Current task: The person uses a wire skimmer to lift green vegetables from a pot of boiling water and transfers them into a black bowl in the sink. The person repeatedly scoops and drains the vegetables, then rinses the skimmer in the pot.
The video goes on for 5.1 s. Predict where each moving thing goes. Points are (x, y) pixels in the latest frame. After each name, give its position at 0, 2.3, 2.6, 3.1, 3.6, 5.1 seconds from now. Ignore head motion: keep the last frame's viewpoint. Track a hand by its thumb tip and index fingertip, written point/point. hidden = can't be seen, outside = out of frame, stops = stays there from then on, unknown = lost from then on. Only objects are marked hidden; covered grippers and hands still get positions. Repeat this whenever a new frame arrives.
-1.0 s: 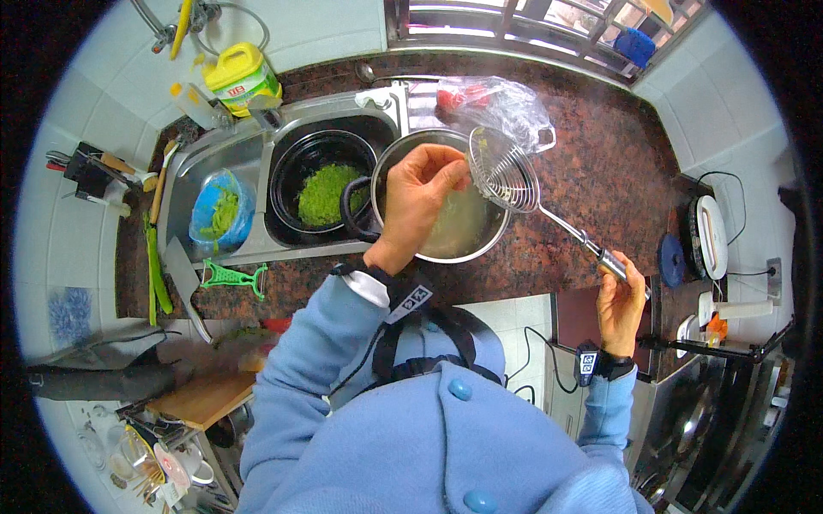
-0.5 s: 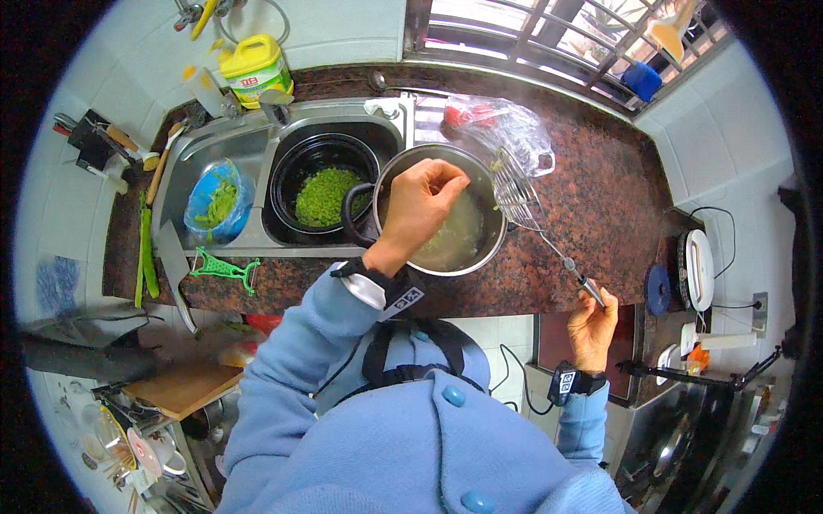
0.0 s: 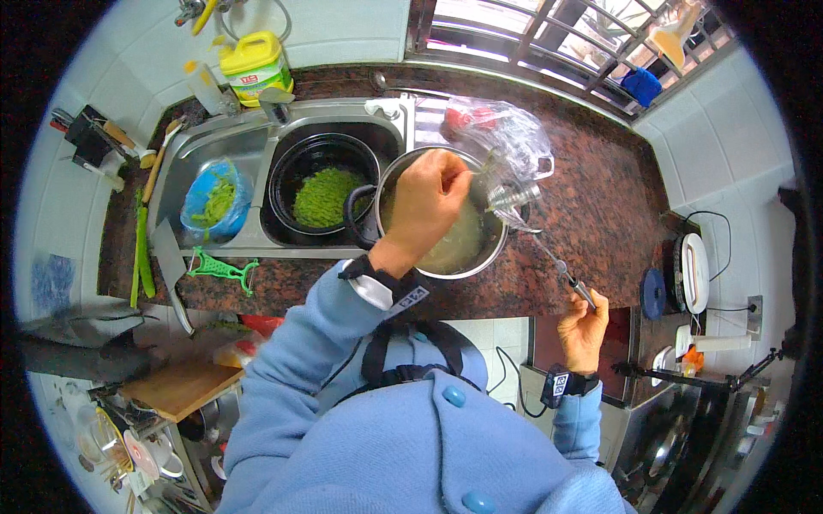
metal wire skimmer: (534, 233) (526, 218) (540, 225) (528, 220) (510, 220) (522, 227)
left hand: (463, 181)/(457, 176) (511, 196)/(504, 192) (479, 204)/(474, 206) (491, 199)/(488, 195) (486, 186)/(476, 189) (471, 188)/(475, 194)
right hand: (595, 293)/(584, 285) (553, 304)/(544, 303) (558, 304)/(550, 303) (555, 303)/(546, 301) (552, 301)/(541, 295) (575, 351)/(581, 323)

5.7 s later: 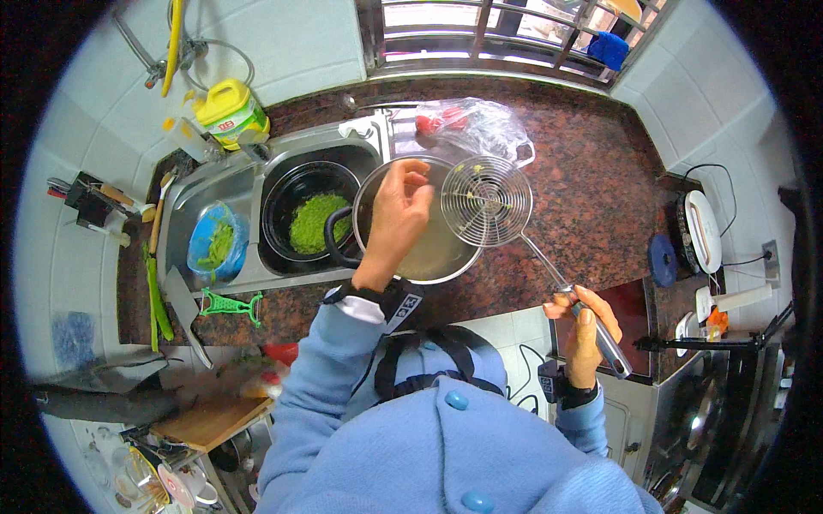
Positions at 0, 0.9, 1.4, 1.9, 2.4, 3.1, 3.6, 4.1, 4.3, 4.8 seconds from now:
metal wire skimmer: (523, 236) (521, 245) (514, 249) (528, 245) (520, 243) (512, 254) (522, 251) (493, 229) (464, 227) (469, 228)
left hand: (429, 179)/(424, 177) (438, 187)/(434, 185) (443, 196)/(442, 198) (423, 209)/(423, 192) (446, 195)/(437, 198) (454, 199)/(451, 194) (437, 196)/(439, 200) (408, 209)/(404, 202) (406, 208)/(394, 209) (409, 225)/(400, 221)
right hand: (585, 310)/(576, 286) (581, 308)/(573, 291) (583, 306)/(573, 292) (599, 304)/(589, 285) (590, 303)/(581, 285) (586, 306)/(576, 291) (599, 303)/(587, 288) (546, 284)/(540, 268) (494, 265)/(489, 246) (512, 272)/(510, 256)

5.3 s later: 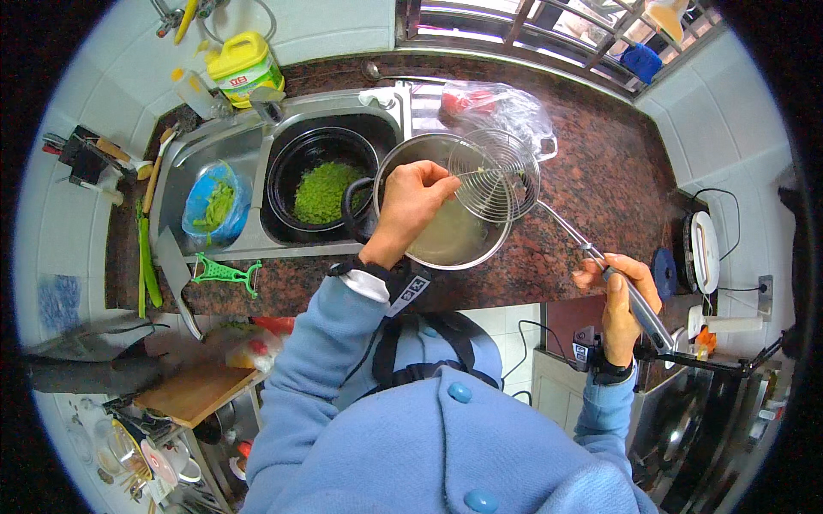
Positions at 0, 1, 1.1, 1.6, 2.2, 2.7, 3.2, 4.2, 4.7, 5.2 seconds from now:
metal wire skimmer: (539, 202) (558, 213) (559, 215) (561, 220) (555, 221) (548, 236) (541, 241) (539, 235) (519, 230) (526, 225)
left hand: (455, 178)/(454, 185) (469, 174)/(472, 165) (469, 170)/(471, 163) (448, 179)/(444, 183) (479, 178)/(485, 170) (490, 179)/(492, 171) (475, 184)/(476, 176) (464, 198)/(453, 196) (498, 196)/(495, 185) (460, 177)/(453, 174)
right hand: (614, 274)/(607, 255) (633, 274)/(621, 259) (632, 279)/(622, 264) (609, 313)/(610, 294) (631, 289)/(616, 274) (601, 282)/(591, 272) (574, 280)/(568, 275) (575, 280)/(569, 275) (567, 279)/(560, 273) (578, 280)/(569, 273)

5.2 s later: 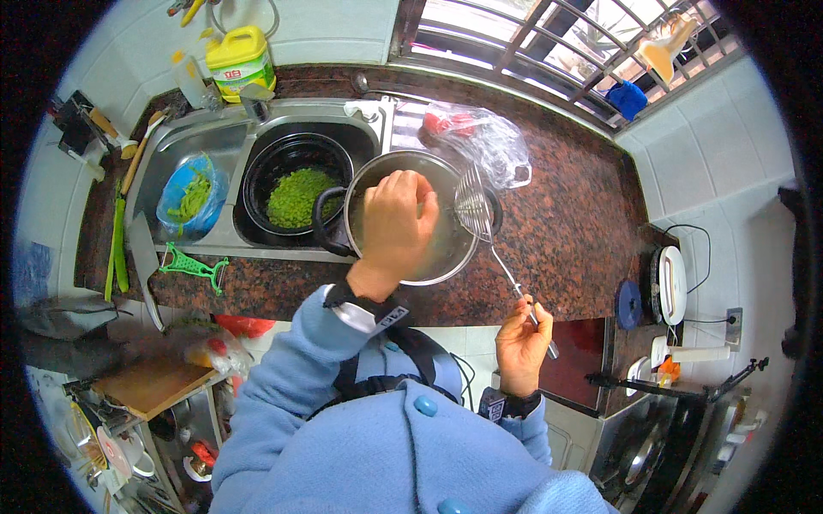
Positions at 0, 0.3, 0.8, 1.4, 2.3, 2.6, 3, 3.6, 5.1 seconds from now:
metal wire skimmer: (492, 248) (495, 245) (490, 249) (504, 245) (487, 247) (505, 235) (498, 237) (485, 239) (493, 240)
left hand: (431, 195)/(425, 192) (445, 213)/(443, 202) (453, 210)/(448, 204) (435, 215)/(429, 217) (458, 206)/(457, 203) (426, 216)/(420, 214) (433, 209)/(431, 215) (440, 198)/(441, 187) (465, 209)/(459, 206)
right hand: (541, 305)/(532, 297) (548, 307)/(537, 298) (545, 310)/(533, 299) (547, 306)/(538, 297) (532, 305)/(523, 297) (553, 317)/(545, 298) (553, 330)/(545, 309) (548, 325)/(536, 305) (511, 298)/(504, 294)

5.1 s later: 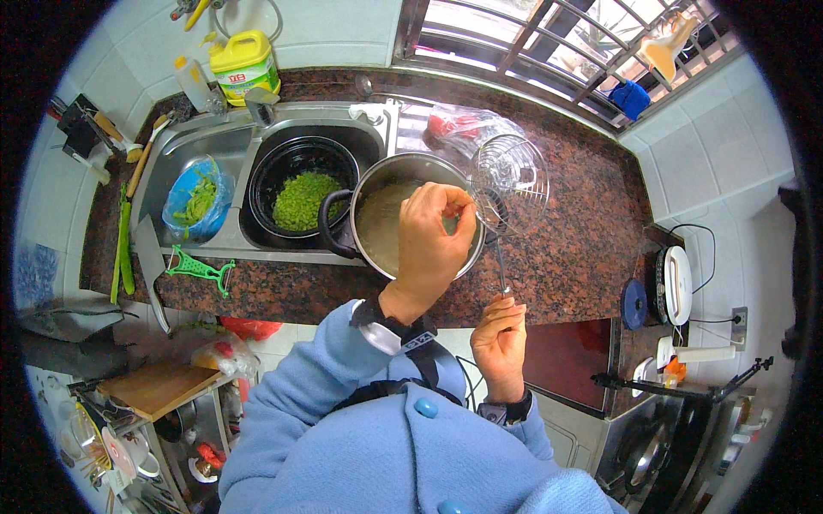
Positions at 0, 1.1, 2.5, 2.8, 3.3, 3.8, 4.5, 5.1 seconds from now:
metal wire skimmer: (499, 242) (493, 244) (485, 232) (483, 225) (497, 229) (497, 232) (490, 244) (504, 247)
left hand: (470, 211)/(464, 208) (461, 206)/(455, 207) (401, 227)/(400, 217) (397, 224)/(388, 227) (411, 219)/(407, 217) (432, 212)/(436, 204) (435, 195)/(443, 202) (435, 195)/(438, 195)
right hand: (517, 299)/(510, 296) (516, 301)/(508, 297) (538, 289)/(528, 276) (534, 293)/(530, 278) (532, 320)/(539, 300) (528, 330)/(537, 311) (521, 348)/(531, 326) (532, 352)/(542, 331)

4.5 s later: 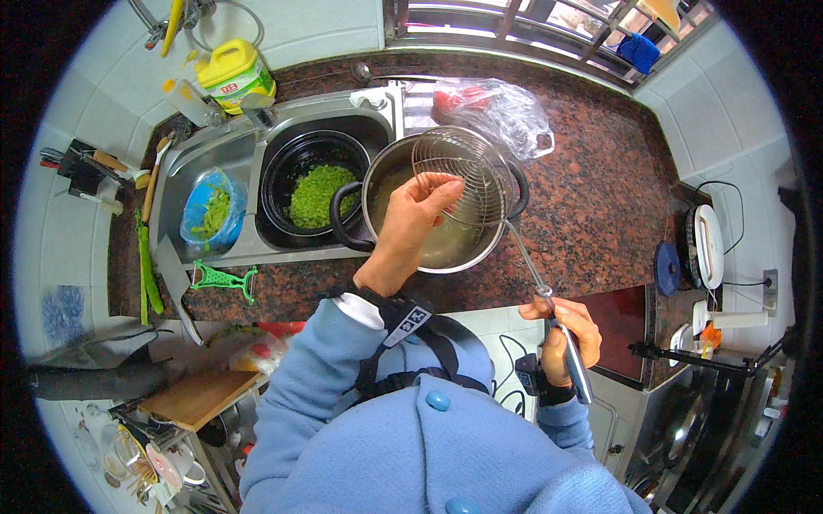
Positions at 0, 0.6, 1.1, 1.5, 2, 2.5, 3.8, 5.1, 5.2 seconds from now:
metal wire skimmer: (509, 224) (524, 225) (552, 220) (551, 219) (549, 218) (530, 222) (513, 218) stops
left hand: (446, 176)/(457, 182) (446, 176)/(450, 176) (469, 195)/(475, 189) (482, 200)/(481, 189) (466, 202)/(457, 209) (448, 223)/(455, 203) (493, 194)/(486, 191) stops
right hand: (550, 333)/(559, 308) (561, 336)/(571, 313) (595, 327)/(597, 303) (601, 325)/(600, 301) (607, 306)/(597, 287) (566, 286)/(557, 279) (544, 280)/(533, 274) stops

